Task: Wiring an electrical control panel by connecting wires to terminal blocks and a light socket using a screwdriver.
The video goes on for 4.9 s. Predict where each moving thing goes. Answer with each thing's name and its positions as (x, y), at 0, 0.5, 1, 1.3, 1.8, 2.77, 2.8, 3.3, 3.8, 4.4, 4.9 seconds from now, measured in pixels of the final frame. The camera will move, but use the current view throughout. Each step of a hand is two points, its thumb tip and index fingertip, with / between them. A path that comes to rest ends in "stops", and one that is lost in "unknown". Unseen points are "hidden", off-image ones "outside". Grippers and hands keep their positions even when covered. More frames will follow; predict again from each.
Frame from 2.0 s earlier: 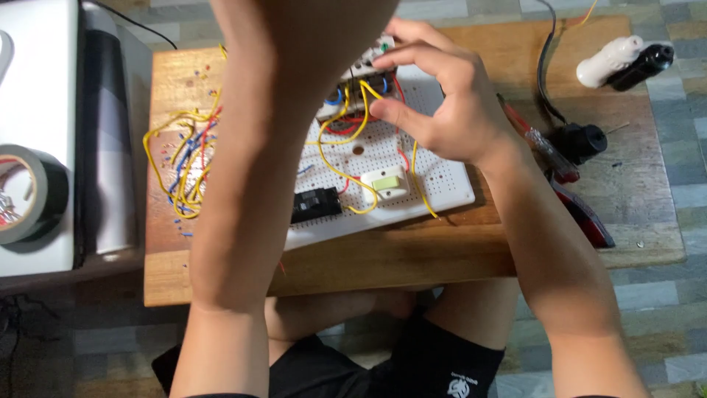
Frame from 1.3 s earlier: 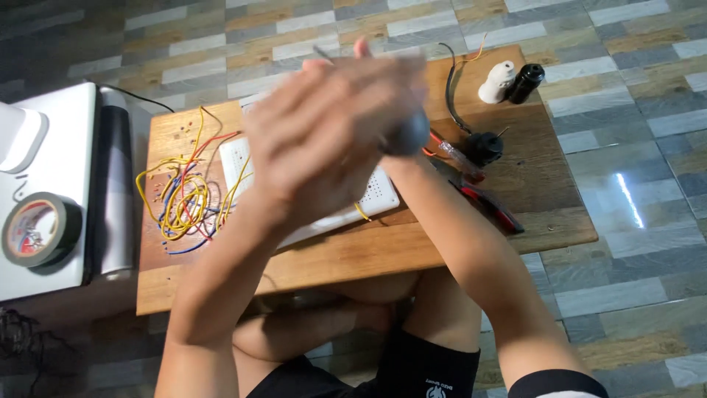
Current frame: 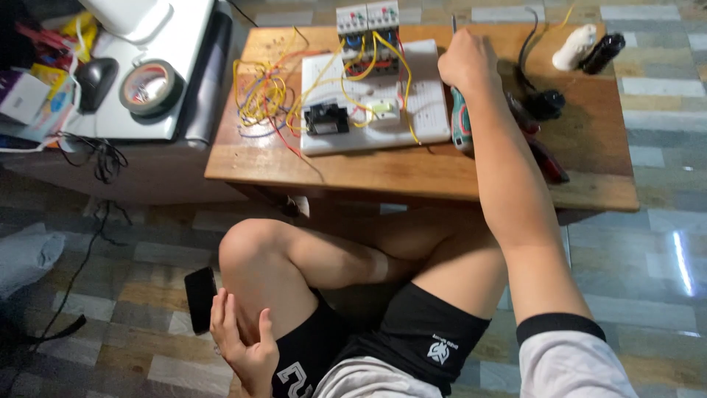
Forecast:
green and red screwdriver: (457, 99) (470, 96) outside stops
white light socket body: (570, 53) (570, 53) (584, 67) (575, 78) (433, 6) (367, 54) (367, 55) (383, 51) (378, 54) (373, 57) (366, 56)
white socket cap: (585, 35) (585, 35) (547, 21) (520, 11) outside (394, 50) (394, 51) (402, 51) (397, 50) (392, 48) (384, 49)
left hand: (267, 315)/(234, 297) (261, 290)/(232, 270) (370, 81)/(368, 46) outside (392, 62)/outside (382, 82)/(379, 58) (382, 83)/(379, 58) (383, 84)/(383, 56) (385, 99)/(385, 70) (382, 94)/(383, 77) (368, 86)/(373, 65)
right hand: (458, 63)/(457, 63) (465, 67)/(471, 66) (582, 69)/(599, 47) (577, 72)/(594, 52) outside (359, 45)/(376, 34) (359, 46)/(375, 35) (365, 35)/(377, 43) (381, 32)/(385, 59) (360, 53)/(376, 42) (356, 51)/(370, 32)

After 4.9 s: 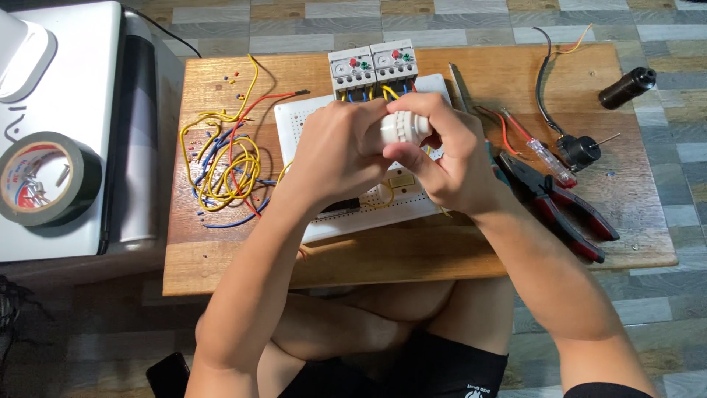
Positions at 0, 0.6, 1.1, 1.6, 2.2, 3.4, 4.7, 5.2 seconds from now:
green and red screwdriver: (464, 97) (464, 97) (464, 97) (464, 97) (464, 97) (464, 97) (549, 119) (571, 68)
white light socket body: (382, 132) (378, 132) (380, 132) (379, 131) (386, 137) (389, 129) (347, 105) (344, 105)
white socket cap: (412, 126) (409, 125) (409, 124) (409, 124) (491, 77) hidden (492, 106) (492, 106)
left hand: (378, 158)/(384, 133) (388, 152)/(371, 137) (389, 153)/(379, 135) (389, 148)/(381, 135) (387, 156)/(378, 144) (392, 141)/(402, 108) (384, 135)/(344, 77) (361, 122)/(364, 72)
right hand: (383, 142)/(391, 103) (390, 141)/(398, 111) (398, 154)/(404, 103) (421, 142)/(407, 129) (484, 84)/(493, 55) (434, 131)/(429, 125) (619, 126)/(650, 106) (703, 64)/(705, 22)

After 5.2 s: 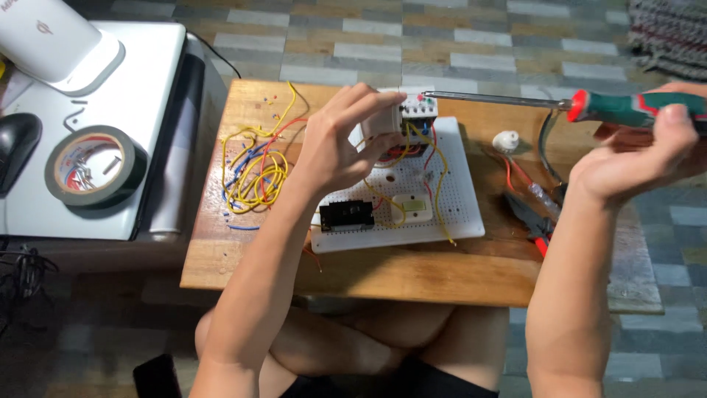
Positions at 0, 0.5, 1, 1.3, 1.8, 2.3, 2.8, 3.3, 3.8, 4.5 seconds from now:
green and red screwdriver: (574, 106) (582, 108) (582, 105) (571, 105) (564, 113) (558, 105) (555, 106) (552, 94) (553, 102) (554, 106)
white light socket body: (382, 119) (403, 124) (407, 125) (407, 127) (405, 128) (395, 122) stops
left hand: (394, 135)/(403, 93) (420, 145)/(429, 102) (424, 146)/(433, 102) (424, 153)/(431, 108) (416, 152)/(428, 104) (407, 144)/(419, 99) (404, 142)/(416, 95) (407, 142)/(419, 97) stops
right hand: (682, 113)/(683, 81) (669, 116)/(696, 88) (665, 113)/(688, 89) (652, 113)/(673, 84) (650, 120)/(680, 79) (672, 96)/(647, 84) (648, 108)/(649, 70) (659, 89)/(657, 66) (655, 95)/(638, 76) (674, 98)/(627, 80)

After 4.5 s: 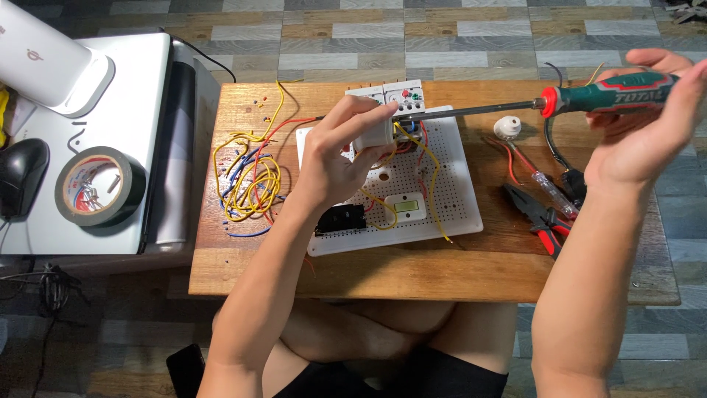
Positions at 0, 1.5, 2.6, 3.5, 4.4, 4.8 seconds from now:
green and red screwdriver: (547, 102) (544, 92) (548, 97) (547, 84) (550, 100) (540, 96)
left hand: (390, 152)/(396, 108) (386, 144)/(395, 107) (389, 145)/(398, 108) (389, 142)/(394, 105) (385, 146)/(396, 108) (381, 138)/(390, 103)
right hand: (696, 82)/(645, 58) (674, 80)/(655, 37) (677, 71)/(678, 41) (676, 70)/(688, 39) (680, 90)/(693, 39) (650, 70)/(666, 43)

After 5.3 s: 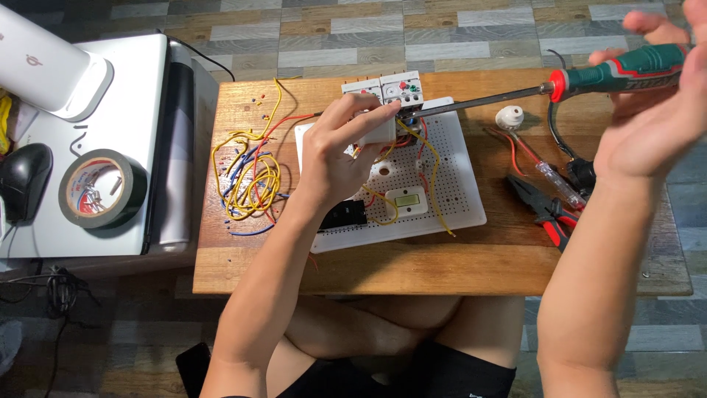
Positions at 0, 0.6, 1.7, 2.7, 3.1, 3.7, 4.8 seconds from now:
green and red screwdriver: (556, 85) (553, 88) (550, 85) (547, 89) stops
right hand: (695, 66)/(690, 3) (685, 72)/(689, 15) (673, 70)/(698, 9) (687, 69)/(695, 13) (693, 67)/(701, 17) (700, 49)/(682, 23) (689, 64)/(704, 15)

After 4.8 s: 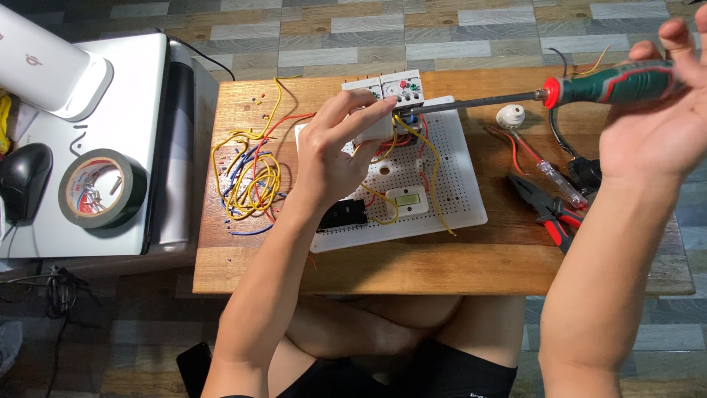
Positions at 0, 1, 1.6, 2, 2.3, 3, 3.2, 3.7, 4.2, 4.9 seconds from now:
green and red screwdriver: (549, 93) (548, 89) (545, 94) (579, 82) (571, 120) (484, 180) (473, 178) stops
white light socket body: (376, 126) (372, 125) (374, 126) (370, 125) (367, 125) (367, 137) (377, 138) (384, 131) (483, 68) (473, 95)
left hand: (379, 139)/(395, 99) (377, 140)/(392, 100) (380, 138)/(391, 99) (378, 138)/(387, 98) (387, 141)/(386, 100) (382, 155)/(385, 105) (383, 159)/(391, 115) (387, 160)/(358, 87) (409, 201)/(419, 191) (438, 220)/(438, 215)
right hand: (690, 64)/(705, 15) (675, 69)/(689, 26) (661, 49)/(663, 29) (689, 56)/(686, 38) (658, 125)/(648, 118) (491, 200)/(492, 201) (476, 200)/(477, 201) (380, 160)/(384, 139) (480, 87)/(504, 52) (447, 112)/(475, 78)

